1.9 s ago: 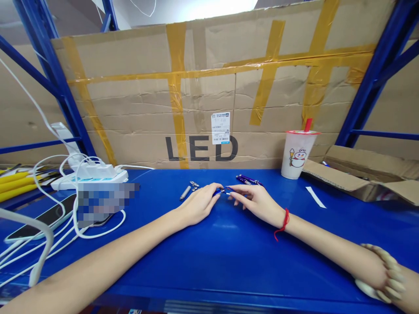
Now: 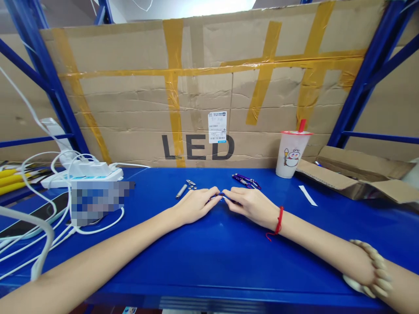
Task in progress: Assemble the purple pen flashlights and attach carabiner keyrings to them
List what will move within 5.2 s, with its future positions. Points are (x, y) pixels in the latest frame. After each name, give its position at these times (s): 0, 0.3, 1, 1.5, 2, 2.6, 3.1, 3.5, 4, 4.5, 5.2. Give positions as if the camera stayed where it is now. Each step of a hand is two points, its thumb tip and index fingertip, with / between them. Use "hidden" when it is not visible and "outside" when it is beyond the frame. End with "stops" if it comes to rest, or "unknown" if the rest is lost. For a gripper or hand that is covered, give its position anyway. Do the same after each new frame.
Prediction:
blue pen flashlight: (221, 195) (214, 194) (214, 195) (214, 195) (222, 201) (213, 195) (218, 193) (220, 194) (212, 192) (213, 194) (218, 195)
blue flashlight cap with clip: hidden (227, 189) (228, 183) (227, 181) (228, 179) (231, 192) stops
left hand: (220, 198)/(218, 200) (220, 196)/(220, 193) (219, 197)/(219, 197) (218, 196)/(219, 192) (224, 205)/(227, 196) (218, 195)/(220, 188) (221, 198)/(222, 197) (220, 197)/(223, 197) (213, 193)/(216, 191) (211, 193)/(217, 191) (218, 201)/(226, 190)
right hand: (226, 199)/(223, 201) (228, 192)/(225, 196) (230, 188)/(222, 186) (229, 188)/(221, 183) (230, 184)/(222, 180) (232, 190)/(228, 188) (225, 192)/(222, 192) (226, 190)/(224, 192) (225, 200)/(224, 202) (228, 198)/(222, 195) (227, 197)/(219, 196)

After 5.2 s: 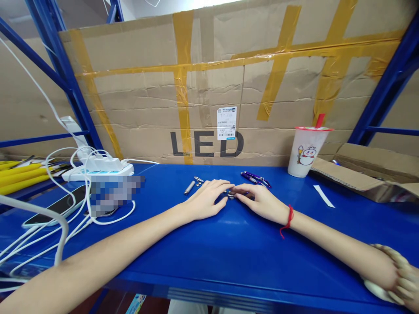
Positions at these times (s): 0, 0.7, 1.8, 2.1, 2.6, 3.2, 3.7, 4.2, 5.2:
purple pen flashlight: (252, 179) (250, 176) (241, 178) (231, 190) (228, 183) (228, 189) (226, 187) (227, 192) (225, 191)
left hand: (227, 198)/(236, 187) (226, 196)/(234, 191) (226, 195)/(226, 176) (230, 196)/(232, 192) (222, 187)/(229, 182) (231, 192)/(221, 193) (226, 189)/(224, 196) (228, 195)/(224, 200) (230, 196)/(232, 191)
right hand: (236, 195)/(228, 193) (250, 184)/(247, 178) (248, 179)/(240, 175) (236, 193)/(228, 189) (241, 181)/(230, 182) (234, 193)/(223, 185) (234, 198)/(224, 185) (233, 201)/(230, 200) (240, 186)/(231, 181)

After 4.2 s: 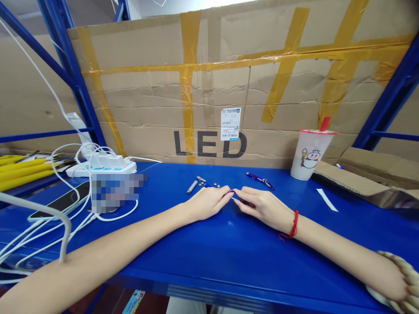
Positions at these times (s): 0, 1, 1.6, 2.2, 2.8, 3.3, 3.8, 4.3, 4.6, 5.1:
purple pen flashlight: (232, 192) (230, 192) (226, 192) (232, 191) (222, 191) stops
purple pen flashlight: (260, 180) (260, 180) (260, 180) (260, 180) (260, 180) (260, 180) (260, 180) (258, 181) (257, 183) (250, 180)
purple flashlight cap with clip: hidden (242, 180) (246, 189) hidden hidden (243, 191) stops
left hand: (231, 195)/(227, 200) (233, 197)/(234, 192) (232, 194)/(232, 189) (231, 195)/(232, 191) (225, 192)/(224, 189) (221, 191)/(223, 186) (223, 194)/(227, 190) stops
right hand: (236, 201)/(233, 200) (243, 187)/(234, 181) (244, 190)/(240, 187) (237, 188)/(235, 194) (240, 191)/(236, 192) (241, 194)/(236, 195) (252, 185)/(244, 179) (257, 184)/(252, 178) (252, 185)/(249, 183) (256, 179)/(250, 178)

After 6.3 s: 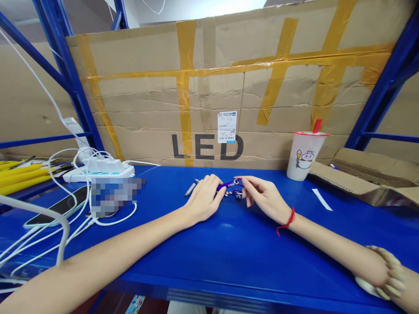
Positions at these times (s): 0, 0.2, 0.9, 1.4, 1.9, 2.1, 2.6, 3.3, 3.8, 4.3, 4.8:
purple pen flashlight: (229, 184) (226, 185) (230, 192) (232, 193) (232, 192) (229, 192) (226, 194) (228, 198) (223, 195) (228, 193) (231, 194)
left hand: (225, 187)/(222, 191) (227, 188)/(220, 191) (231, 194)/(227, 197) (228, 192)/(226, 196) (230, 194)/(228, 197) (231, 195)/(231, 195) (232, 197)/(232, 194) (234, 201)/(236, 193) (229, 196)/(228, 191) (230, 195)/(231, 191) (231, 197)/(232, 196)
right hand: (242, 180)/(233, 177) (242, 182)/(229, 177) (232, 200)/(228, 200) (233, 202)/(231, 204) (235, 198)/(234, 203) (237, 194)/(234, 198) (239, 188)/(233, 188) (241, 186)/(232, 182) (242, 188)/(237, 189) (237, 187)/(231, 189) (236, 190)/(233, 192)

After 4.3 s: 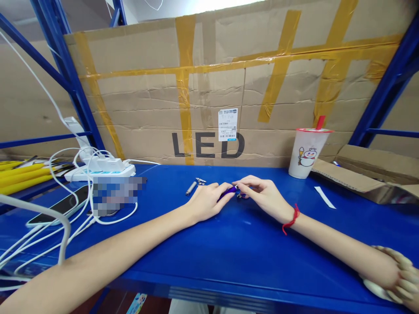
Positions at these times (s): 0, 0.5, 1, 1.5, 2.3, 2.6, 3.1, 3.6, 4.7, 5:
purple pen flashlight: (229, 191) (232, 192) (232, 191) (233, 190) (221, 190) (221, 191) (223, 195) (226, 183) (230, 189) (231, 189)
left hand: (231, 193)/(232, 189) (232, 196)/(233, 194) (232, 194)/(235, 192) (230, 192)/(233, 195) (227, 192)/(225, 190) (229, 191)/(231, 190) (230, 200)/(232, 196) (223, 184)/(229, 179) (232, 191)/(230, 199) (232, 193)/(231, 199)
right hand: (238, 185)/(232, 187) (237, 188)/(234, 190) (238, 187)/(235, 189) (239, 186)/(236, 189) (237, 196)/(235, 198) (240, 194)/(235, 196) (240, 194)/(233, 187) (239, 195)/(236, 196) (239, 187)/(235, 187) (237, 191)/(236, 191)

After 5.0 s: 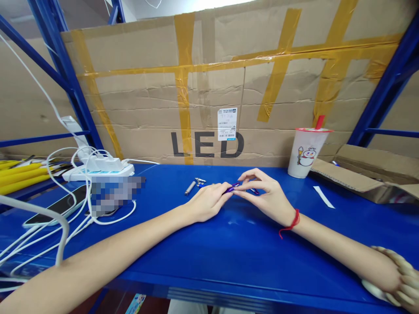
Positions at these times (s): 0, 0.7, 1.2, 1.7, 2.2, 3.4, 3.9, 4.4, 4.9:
left hand: (232, 192)/(230, 199) (230, 192)/(231, 188) (231, 194)/(231, 190) (231, 194)/(231, 191) (230, 193)/(230, 190) (233, 197)/(230, 195) (232, 196)/(225, 199) (233, 196)/(227, 197) (228, 188)/(228, 188)
right hand: (237, 191)/(235, 191) (235, 199)/(228, 195) (234, 200)/(233, 200) (237, 187)/(236, 188) (236, 189)/(233, 189) (235, 199)/(236, 200) (237, 191)/(235, 190) (235, 192)/(232, 194) (243, 190)/(238, 186)

